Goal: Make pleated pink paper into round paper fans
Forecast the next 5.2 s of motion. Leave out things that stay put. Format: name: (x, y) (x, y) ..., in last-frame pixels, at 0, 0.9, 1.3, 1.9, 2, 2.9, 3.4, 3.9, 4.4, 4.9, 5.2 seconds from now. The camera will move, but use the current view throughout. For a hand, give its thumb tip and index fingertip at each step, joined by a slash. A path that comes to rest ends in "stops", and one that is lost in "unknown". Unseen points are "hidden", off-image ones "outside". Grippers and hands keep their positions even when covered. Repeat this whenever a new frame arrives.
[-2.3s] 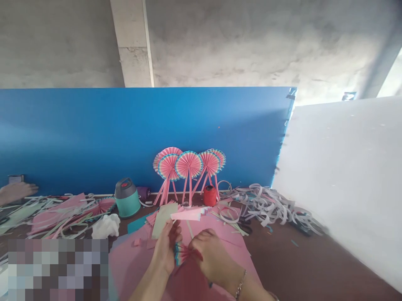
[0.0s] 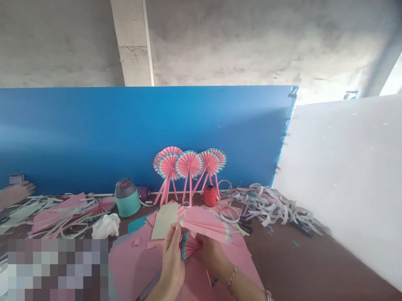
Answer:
left hand: (185, 224)/(183, 228) (175, 222)/(177, 229) (181, 222)/(184, 226) (182, 228)/(188, 225) (180, 226)/(185, 223) (186, 230)/(194, 229) (187, 231)/(194, 230) (189, 229)/(194, 228) (190, 228)/(194, 232) (190, 227)/(194, 235) (188, 225)/(193, 230)
right hand: (195, 253)/(197, 253) (191, 250)/(184, 248) (190, 240)/(187, 239) (193, 234)/(194, 235) (193, 235)/(193, 237) (195, 234)/(194, 239) (194, 232)/(193, 240) (197, 232)/(194, 237) stops

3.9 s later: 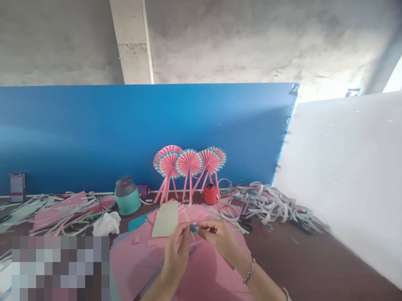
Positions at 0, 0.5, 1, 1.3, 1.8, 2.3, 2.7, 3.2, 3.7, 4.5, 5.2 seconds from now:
pleated pink paper fan with blue edge: (193, 227) (194, 228) (195, 228) (194, 228) (195, 228) (196, 228) (197, 230) (196, 234) (196, 238) (197, 242) (197, 244)
left hand: (189, 227)/(194, 226) (190, 226)/(194, 230) (190, 225)/(194, 232) (188, 223)/(193, 228) (190, 225)/(195, 232) (192, 226)/(197, 231) (194, 226)/(197, 234) (196, 228)/(195, 238) (195, 230)/(195, 239) (193, 243)/(196, 249) (194, 248)/(197, 254)
right hand: (197, 230)/(194, 235) (198, 230)/(194, 234) (201, 231)/(194, 234) (199, 231)/(193, 232) (200, 230)/(195, 233) (201, 231)/(197, 234) (203, 232)/(196, 235) (201, 236)/(194, 239) (202, 239)/(193, 241) (202, 246)/(194, 249) (203, 250)/(195, 254)

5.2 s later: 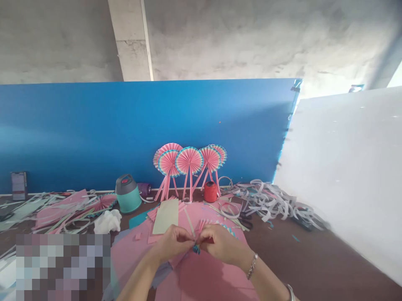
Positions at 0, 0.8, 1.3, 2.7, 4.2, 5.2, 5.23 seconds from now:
pleated pink paper fan with blue edge: (197, 241) (195, 244) (196, 244) (197, 243) (195, 224) stops
left hand: (194, 245)/(197, 250) (191, 241)/(195, 247) (190, 242)/(194, 248) (200, 254)/(195, 245) (190, 224)/(185, 230) (196, 229)/(195, 215) (196, 227)/(196, 215)
right hand: (203, 247)/(195, 250) (202, 249)/(196, 248) (202, 246)/(197, 244) (203, 245)/(199, 243) (200, 227)/(207, 230) (195, 226)/(203, 235) (195, 226)/(203, 235)

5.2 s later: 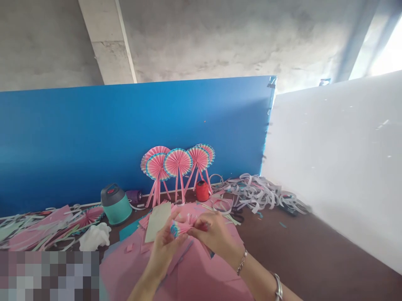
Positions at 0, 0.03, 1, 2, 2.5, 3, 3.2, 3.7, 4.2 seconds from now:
pleated pink paper fan with blue edge: (186, 228) (186, 228) (181, 221) (180, 222) (180, 219) (178, 218) (178, 218) (175, 224) (175, 225)
left hand: (187, 231)/(186, 217) (187, 230)/(187, 217) (173, 220)/(174, 222) (173, 223)/(172, 220) (169, 223)/(169, 218) (168, 221)/(167, 215) (169, 221)/(170, 209) (179, 225)/(183, 213) (176, 226)/(179, 220)
right hand: (187, 228)/(196, 236) (187, 228)/(195, 236) (196, 222)/(192, 227) (196, 220)/(199, 214) (194, 218)/(197, 209) (195, 217)/(197, 209) (196, 216)/(197, 208) (195, 218)/(193, 212) (192, 220)/(194, 210)

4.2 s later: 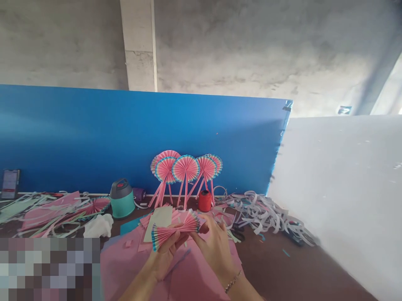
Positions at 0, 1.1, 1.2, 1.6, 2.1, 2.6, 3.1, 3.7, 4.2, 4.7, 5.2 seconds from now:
pleated pink paper fan with blue edge: (176, 229) (177, 228) (177, 230) (179, 230) (179, 229) (183, 238) (179, 233) (175, 228) (177, 230) stops
left hand: (178, 230)/(181, 226) (178, 228)/(180, 226) (179, 228)/(180, 226) (181, 231)/(181, 235) (179, 226)/(181, 232) (182, 231)/(188, 239) unknown
right hand: (193, 227)/(196, 218) (190, 243)/(186, 238) (188, 246)/(185, 241) (188, 244)/(186, 243) (185, 242)/(181, 250) (203, 228)/(197, 215) (202, 227)/(198, 226) (196, 235)/(194, 237) (190, 240)/(187, 242) (188, 247)/(186, 238) (194, 239)/(189, 235)

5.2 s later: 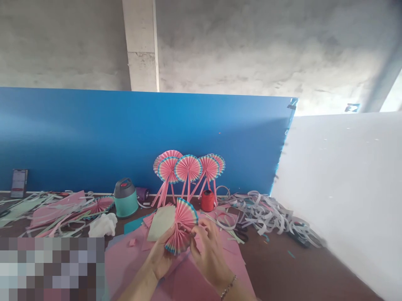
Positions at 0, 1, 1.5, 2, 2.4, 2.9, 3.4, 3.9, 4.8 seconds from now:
pleated pink paper fan with blue edge: (181, 227) (179, 231) (182, 233) (183, 242) (183, 243) (182, 238) (181, 234) (183, 236) (177, 228)
left hand: (177, 227)/(181, 223) (179, 228)/(181, 229) (184, 230)/(186, 236) (185, 239)/(187, 240) (183, 239)/(188, 242) unknown
right hand: (197, 239)/(192, 234) (197, 237)/(194, 222) (204, 235)/(198, 235) (203, 234)/(195, 226) (201, 233)/(195, 232) (203, 229)/(198, 232) (204, 230)/(200, 231) (205, 229)/(199, 229) (197, 245)/(195, 243)

